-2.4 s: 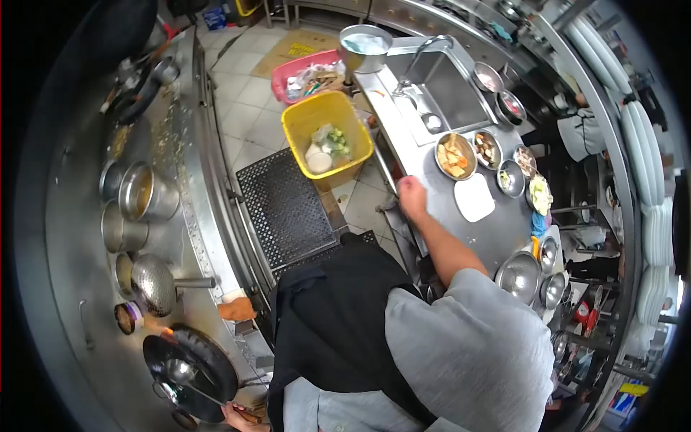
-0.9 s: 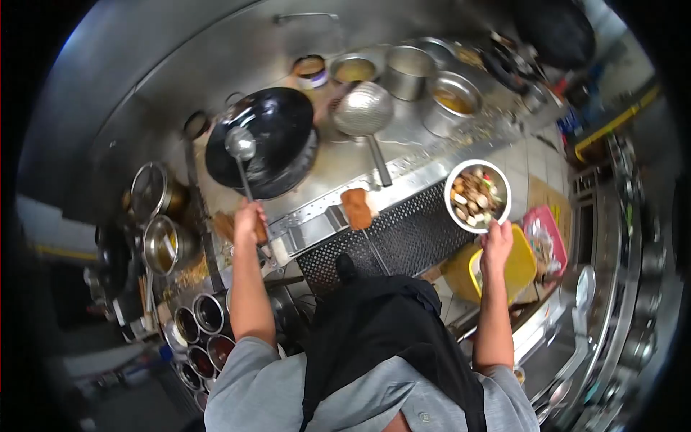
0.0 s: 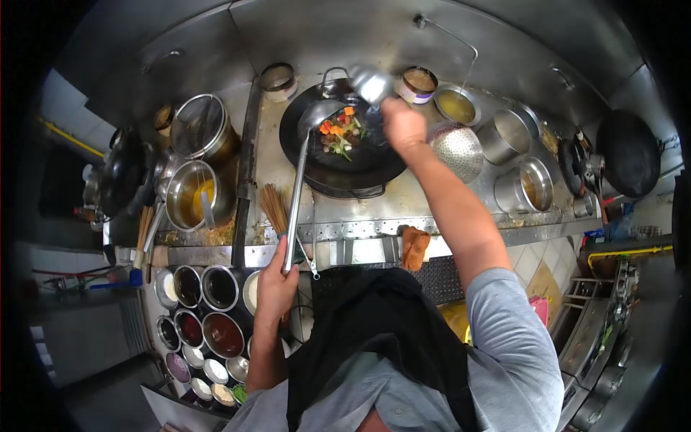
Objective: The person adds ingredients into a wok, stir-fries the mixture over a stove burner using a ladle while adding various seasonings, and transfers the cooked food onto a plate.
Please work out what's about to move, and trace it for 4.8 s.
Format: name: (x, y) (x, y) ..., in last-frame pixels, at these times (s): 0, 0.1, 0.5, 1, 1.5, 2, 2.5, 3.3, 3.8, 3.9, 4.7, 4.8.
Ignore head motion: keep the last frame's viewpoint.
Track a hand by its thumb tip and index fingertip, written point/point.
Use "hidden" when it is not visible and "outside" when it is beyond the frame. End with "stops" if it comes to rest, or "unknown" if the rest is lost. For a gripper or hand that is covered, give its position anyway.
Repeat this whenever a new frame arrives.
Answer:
long steel ladle with wooden handle: (301, 167) (308, 165) (307, 150) (346, 168) (374, 168) (343, 253) (219, 381) (220, 386) (273, 337) (291, 288) (331, 199) (336, 186)
small steel ingredient bowl: (370, 84) (366, 106) (460, 122) (509, 389) (492, 416) hidden hidden hidden hidden hidden hidden hidden
black wok: (345, 135) (345, 135) (345, 135) (345, 135) (345, 135) (345, 135) (345, 135) (345, 135) (345, 135) (345, 135) (358, 149) (365, 171)
left hand: (296, 269)/(282, 238) (300, 264)/(288, 232) (306, 212)/(298, 187) (318, 220)/(315, 197) (361, 220)/(349, 195) (372, 316)/(341, 292) (255, 383)/(241, 376) (240, 391)/(239, 391) (304, 382)/(284, 355) (318, 345)/(295, 315) (303, 257)/(305, 227) (307, 266)/(302, 235)
right hand: (392, 112)/(388, 109) (388, 127)/(385, 124) (459, 145)/(459, 150) (498, 388)/(498, 388) (491, 422)/(491, 419) (508, 326)/(505, 330) (484, 288)/(486, 291) (473, 295)/(477, 295) (422, 243)/(421, 240) (403, 230)/(403, 223) (361, 224)/(368, 226) (371, 258)/(376, 258)

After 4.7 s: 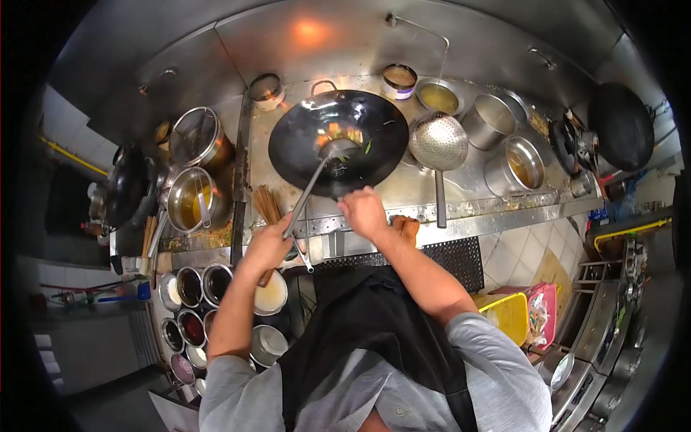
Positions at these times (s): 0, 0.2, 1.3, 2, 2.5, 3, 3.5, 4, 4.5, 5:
long steel ladle with wooden handle: (311, 186) (314, 173) (466, 114) (474, 118) (475, 119) (475, 119) (477, 120) (477, 120) (478, 119) (474, 114)
black wok: (339, 143) (347, 163) (333, 131) stops
left hand: (287, 241)/(288, 214) (291, 249)/(286, 221) (460, 133)/(460, 135) (470, 134)/(473, 138) (473, 133)/(476, 137) (472, 133)/(478, 138) (473, 134)/(479, 138) (474, 133)/(479, 137) (475, 127)/(478, 132) (469, 121)/(470, 125)
right hand: (343, 209)/(350, 210) (355, 242)/(360, 241) (451, 216)/(448, 216) (471, 308)/(468, 311) (481, 286)/(478, 286) (481, 297)/(478, 297) (483, 289)/(479, 288) (481, 295)/(476, 293) (477, 297)/(473, 296) (475, 297)/(471, 295)

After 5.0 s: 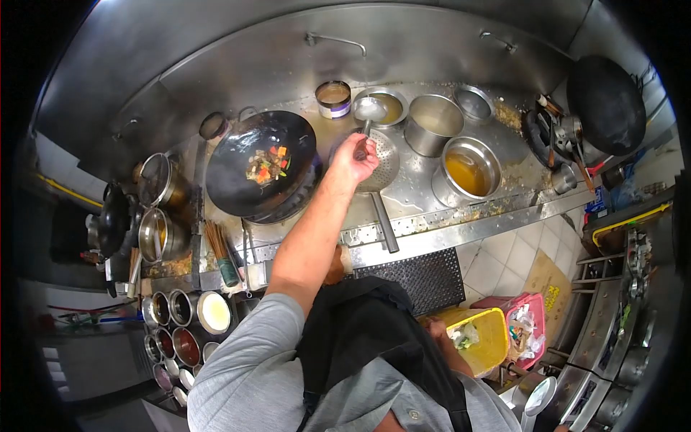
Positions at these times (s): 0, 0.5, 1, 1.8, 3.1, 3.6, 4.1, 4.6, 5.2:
long steel ladle with wooden handle: (367, 126) (265, 140) (219, 168) (204, 233) (165, 370) (171, 369) (171, 375) (173, 376) (170, 371)
small metal seasoning spoon: hidden hidden hidden hidden (179, 414) (184, 400) (172, 402) (170, 375) (165, 384)
left hand: (362, 135)/(363, 140) (256, 167)/(263, 169) (221, 212)/(223, 210) (250, 298)/(249, 288) (182, 420)/(182, 419) (186, 409)/(187, 406) (177, 415)/(178, 411) (171, 379)/(171, 377) (168, 395)/(168, 391)
right hand: (427, 319)/(423, 317) (406, 321)/(405, 321) (379, 313)/(380, 312) (239, 277)/(236, 263) (185, 384)/(190, 375) (189, 384)/(194, 374) (188, 384)/(191, 378) (187, 384)/(190, 380) (187, 379)/(191, 374)

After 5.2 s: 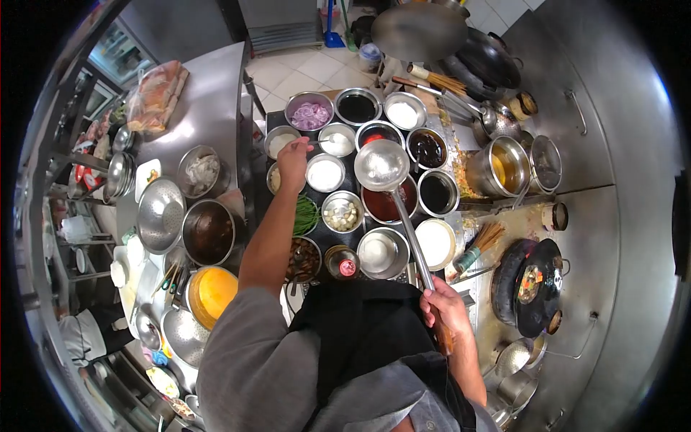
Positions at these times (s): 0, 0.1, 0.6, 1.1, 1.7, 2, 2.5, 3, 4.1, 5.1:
long steel ladle with wooden handle: (406, 221) (402, 223) (388, 234) (394, 238) (383, 236) (379, 236) (375, 234) (533, 293) (531, 334) (536, 335)
small metal seasoning spoon: (325, 140) (326, 142) (282, 183) (285, 180) (276, 183) (275, 186) (278, 176) hidden hidden hidden
bottle with red cap: (342, 264) (342, 264) (342, 264) (342, 264) (342, 264) (342, 264) (342, 264) (342, 264) (354, 273) (549, 275)
left hand: (304, 140)/(308, 138) (303, 144)/(307, 143) (275, 187)/(274, 183) (269, 182)/(272, 180) (254, 187)/(259, 185) (255, 189)/(258, 186) (269, 190)/(270, 185) (299, 231)/(301, 219) (368, 270)/(343, 257) (539, 277)/(549, 267)
right hand: (426, 290)/(418, 278) (423, 288)/(415, 275) (418, 297)/(408, 285) (423, 302)/(413, 289) (414, 298)/(404, 289) (410, 298)/(401, 287) (405, 294)/(398, 286) (511, 341)/(515, 324) (518, 355)/(520, 344) (516, 357)/(524, 346)

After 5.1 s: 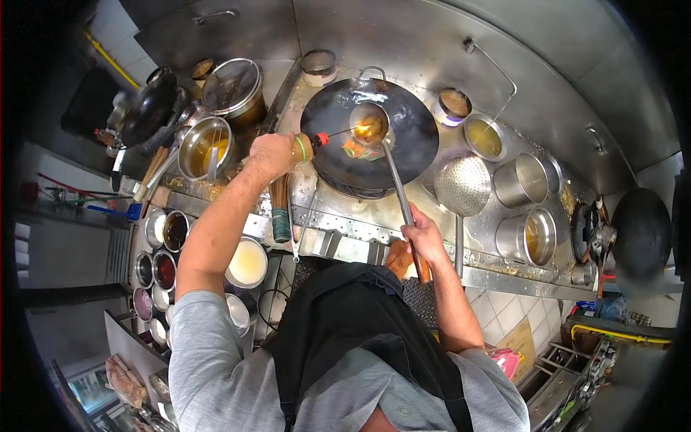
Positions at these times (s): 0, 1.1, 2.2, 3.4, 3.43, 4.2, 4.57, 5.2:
long steel ladle with wooden handle: (394, 178) (339, 214) (211, 269) (187, 260) (185, 260) (172, 262) (258, 195) (402, 170)
bottle with red cap: (294, 149) (246, 359) (217, 351) stops
metal sauce spoon: (184, 246) (184, 246) (184, 246) (175, 241) (174, 242) (162, 239) (173, 249) (173, 249)
left hand: (290, 167)/(286, 145) (254, 350)/(237, 362) (172, 315)/(167, 305) (166, 246)/(167, 243) (165, 247)/(166, 244) (159, 253)/(158, 248) (171, 272)/(165, 259) (297, 313)/(293, 300)
right hand: (404, 229)/(404, 202) (397, 262)/(386, 234) (244, 304)/(237, 276) (217, 307)/(222, 277) (215, 306)/(220, 276) (194, 290)/(195, 268) (300, 283)/(304, 237) (420, 215)/(418, 188)

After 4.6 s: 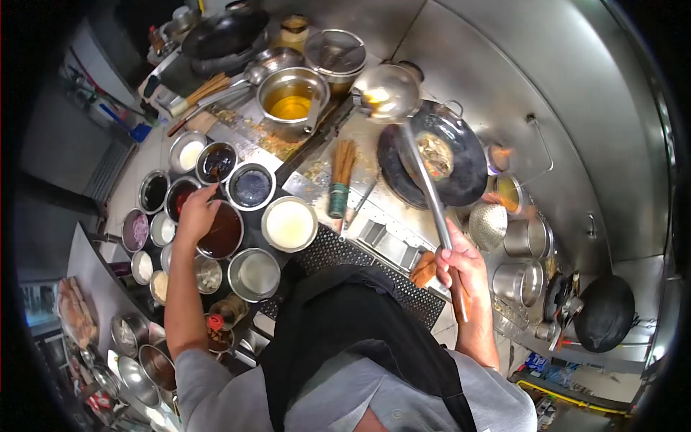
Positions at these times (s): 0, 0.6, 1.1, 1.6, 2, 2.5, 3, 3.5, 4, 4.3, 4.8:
long steel ladle with wooden handle: (419, 167) (470, 196) (476, 188) (186, 224) (147, 250) (144, 251) (139, 255) (348, 189) (437, 193) (441, 212) hidden
left hand: (218, 203)/(216, 186) (386, 285)/(387, 271) (418, 284)/(418, 269) (225, 309)/(203, 273) (173, 288)/(166, 270) (168, 285)/(164, 268) (160, 291)/(156, 277) (327, 275)/(324, 233) (429, 210)/(424, 202) (434, 247)/(432, 236) (229, 359)/(235, 360)
right hand: (442, 252)/(438, 217) (471, 235)/(474, 214) (455, 234)/(457, 219) (388, 278)/(388, 260) (397, 315)/(398, 310) (390, 308)/(394, 296) (394, 312)/(396, 302) (397, 306)/(397, 296) unknown

